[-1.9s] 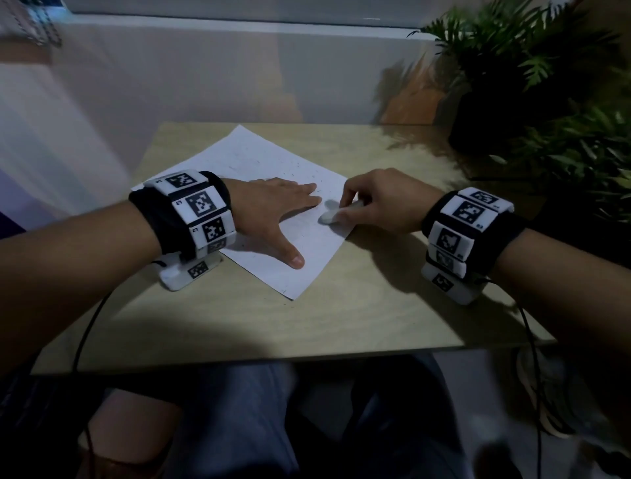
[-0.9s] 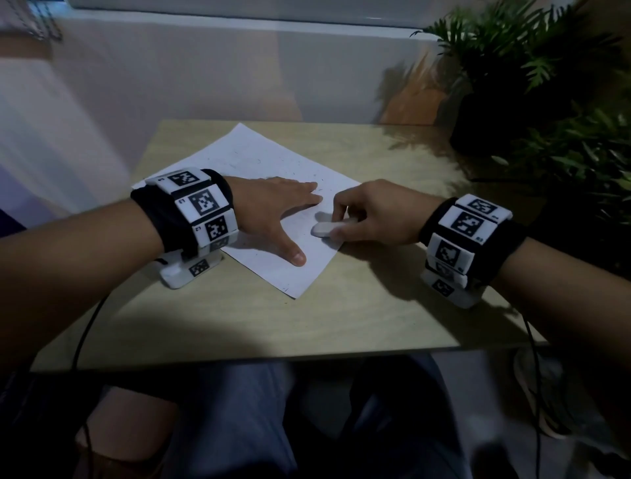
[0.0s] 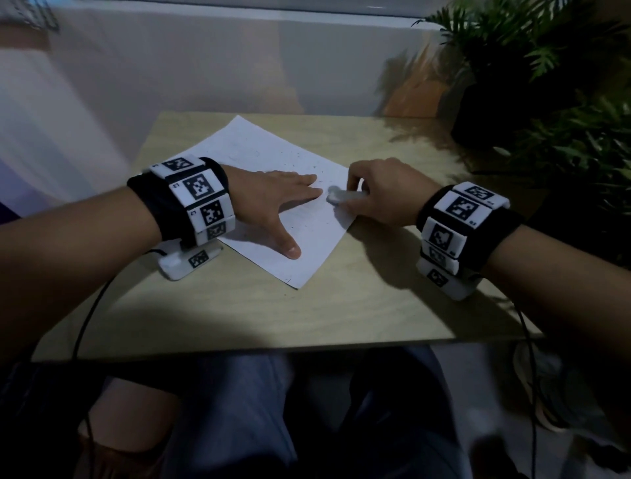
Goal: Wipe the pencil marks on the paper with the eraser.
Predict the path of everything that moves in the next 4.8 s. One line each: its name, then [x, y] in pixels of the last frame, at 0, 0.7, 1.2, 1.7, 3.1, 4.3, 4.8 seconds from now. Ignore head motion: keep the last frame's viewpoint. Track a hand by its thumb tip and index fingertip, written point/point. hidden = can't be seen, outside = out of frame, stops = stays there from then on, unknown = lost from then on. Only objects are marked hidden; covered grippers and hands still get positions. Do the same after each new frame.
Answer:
white eraser: [341, 197] [327, 206] [341, 186] [323, 205] [312, 228] [330, 207] [336, 192]
left hand: [299, 249]/[316, 184] [306, 246]/[312, 182] [302, 251]/[313, 184] [305, 252]/[311, 191] [288, 212]/[314, 186] [301, 234]/[315, 186] [301, 240]/[294, 171]
right hand: [331, 197]/[353, 195] [324, 205]/[336, 200] [332, 183]/[346, 184] [317, 205]/[332, 202] [306, 229]/[320, 225] [330, 210]/[343, 204] [333, 190]/[346, 186]

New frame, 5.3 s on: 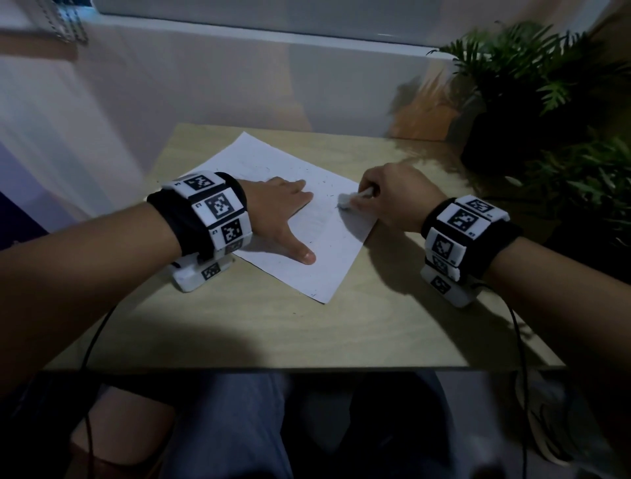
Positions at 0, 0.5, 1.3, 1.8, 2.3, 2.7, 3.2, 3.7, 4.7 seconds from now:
white eraser: [353, 198] [336, 217] [355, 206] [336, 229] [341, 220] [348, 208] [337, 219] [352, 200] [333, 214]
right hand: [346, 198]/[364, 200] [332, 221]/[353, 214] [343, 209]/[368, 204] [331, 233]/[352, 226] [334, 225]/[355, 219] [335, 208]/[363, 209] [331, 218]/[357, 219] [348, 195]/[359, 196] [327, 214]/[339, 213]

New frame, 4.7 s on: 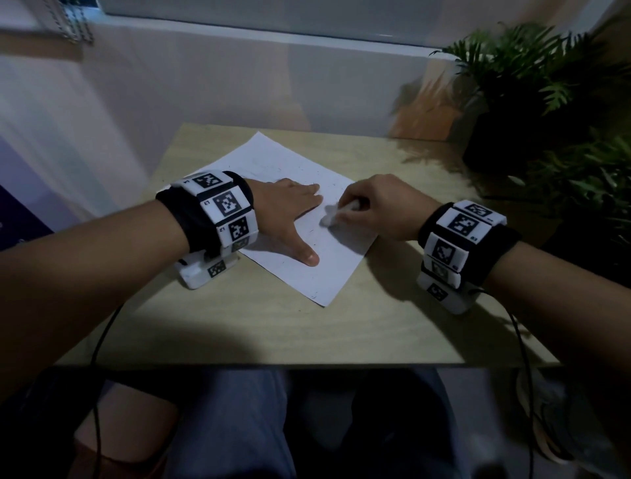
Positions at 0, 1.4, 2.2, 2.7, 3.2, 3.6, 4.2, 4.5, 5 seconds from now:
white eraser: [337, 213] [333, 237] [343, 216] [326, 239] [331, 227] [335, 220] [328, 239] [325, 247] [344, 223]
left hand: [314, 257]/[315, 193] [316, 270]/[315, 195] [313, 269]/[317, 194] [316, 268]/[331, 212] [283, 226]/[325, 204] [293, 226]/[328, 201] stops
right hand: [331, 213]/[342, 212] [326, 238]/[337, 233] [333, 218]/[349, 217] [322, 240]/[337, 231] [326, 228]/[339, 223] [323, 224]/[346, 216] [320, 244]/[340, 233] [323, 251]/[337, 242] [332, 228]/[354, 220]

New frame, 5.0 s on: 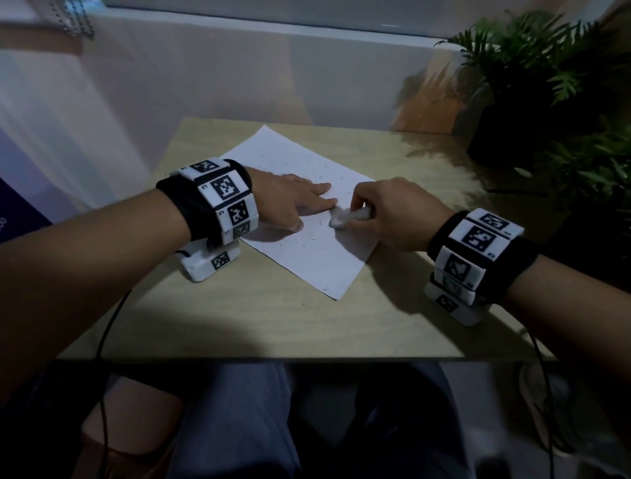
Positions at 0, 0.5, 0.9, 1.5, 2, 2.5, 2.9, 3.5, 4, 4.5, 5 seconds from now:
white eraser: [348, 217] [325, 236] [317, 238] [342, 228] [353, 207] [364, 204] [374, 199] [358, 210] [363, 198] [344, 220] [345, 219]
left hand: [297, 221]/[333, 196] [299, 224]/[336, 200] [303, 228]/[337, 202] [317, 255]/[317, 185] [315, 261]/[326, 192] [315, 260]/[326, 191] [319, 262]/[326, 193] [317, 261]/[326, 192] stops
right hand: [336, 222]/[358, 214] [314, 237]/[336, 230] [312, 241]/[326, 233] [338, 229]/[352, 223] [350, 213]/[354, 206] [360, 210]/[365, 201] [361, 202]/[384, 203] [348, 213]/[370, 209] [352, 197]/[376, 201] [335, 227]/[355, 220] [339, 223]/[353, 217]

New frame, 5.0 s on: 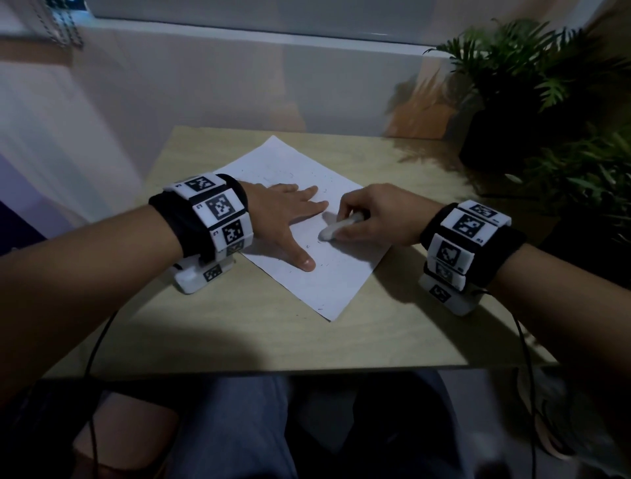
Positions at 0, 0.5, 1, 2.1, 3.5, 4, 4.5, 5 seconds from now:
white eraser: [338, 227] [355, 215] [339, 235] [337, 225] [335, 230] [331, 232] [345, 222] [322, 244]
right hand: [332, 231]/[346, 225] [338, 217]/[365, 215] [331, 242]/[347, 233] [328, 231]/[348, 224] [323, 235]/[339, 220] [320, 240]/[340, 226] [329, 226]/[354, 218] [314, 256]/[331, 241]

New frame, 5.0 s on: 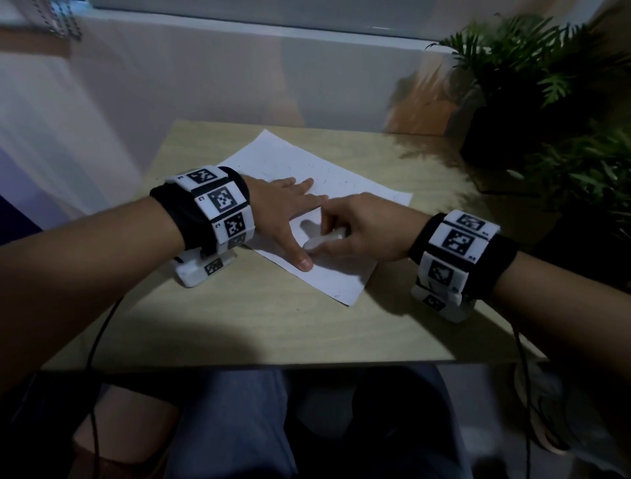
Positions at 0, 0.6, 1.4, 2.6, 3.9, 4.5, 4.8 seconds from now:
white eraser: [323, 239] [330, 219] [346, 207] [348, 198] [355, 221] [372, 214] [372, 206]
white sheet of paper: [301, 207] [301, 208] [301, 208] [312, 201] [322, 216] stops
left hand: [314, 269]/[327, 199] [312, 267]/[323, 195] [311, 266]/[321, 192] [317, 258]/[319, 190] [314, 251]/[317, 188] [315, 253]/[331, 196] [312, 253]/[332, 195]
right hand: [315, 251]/[332, 236] [319, 224]/[340, 217] [334, 205]/[360, 207] [340, 200]/[361, 197] [352, 225]/[368, 220] [366, 219]/[382, 214] [363, 211]/[381, 207]

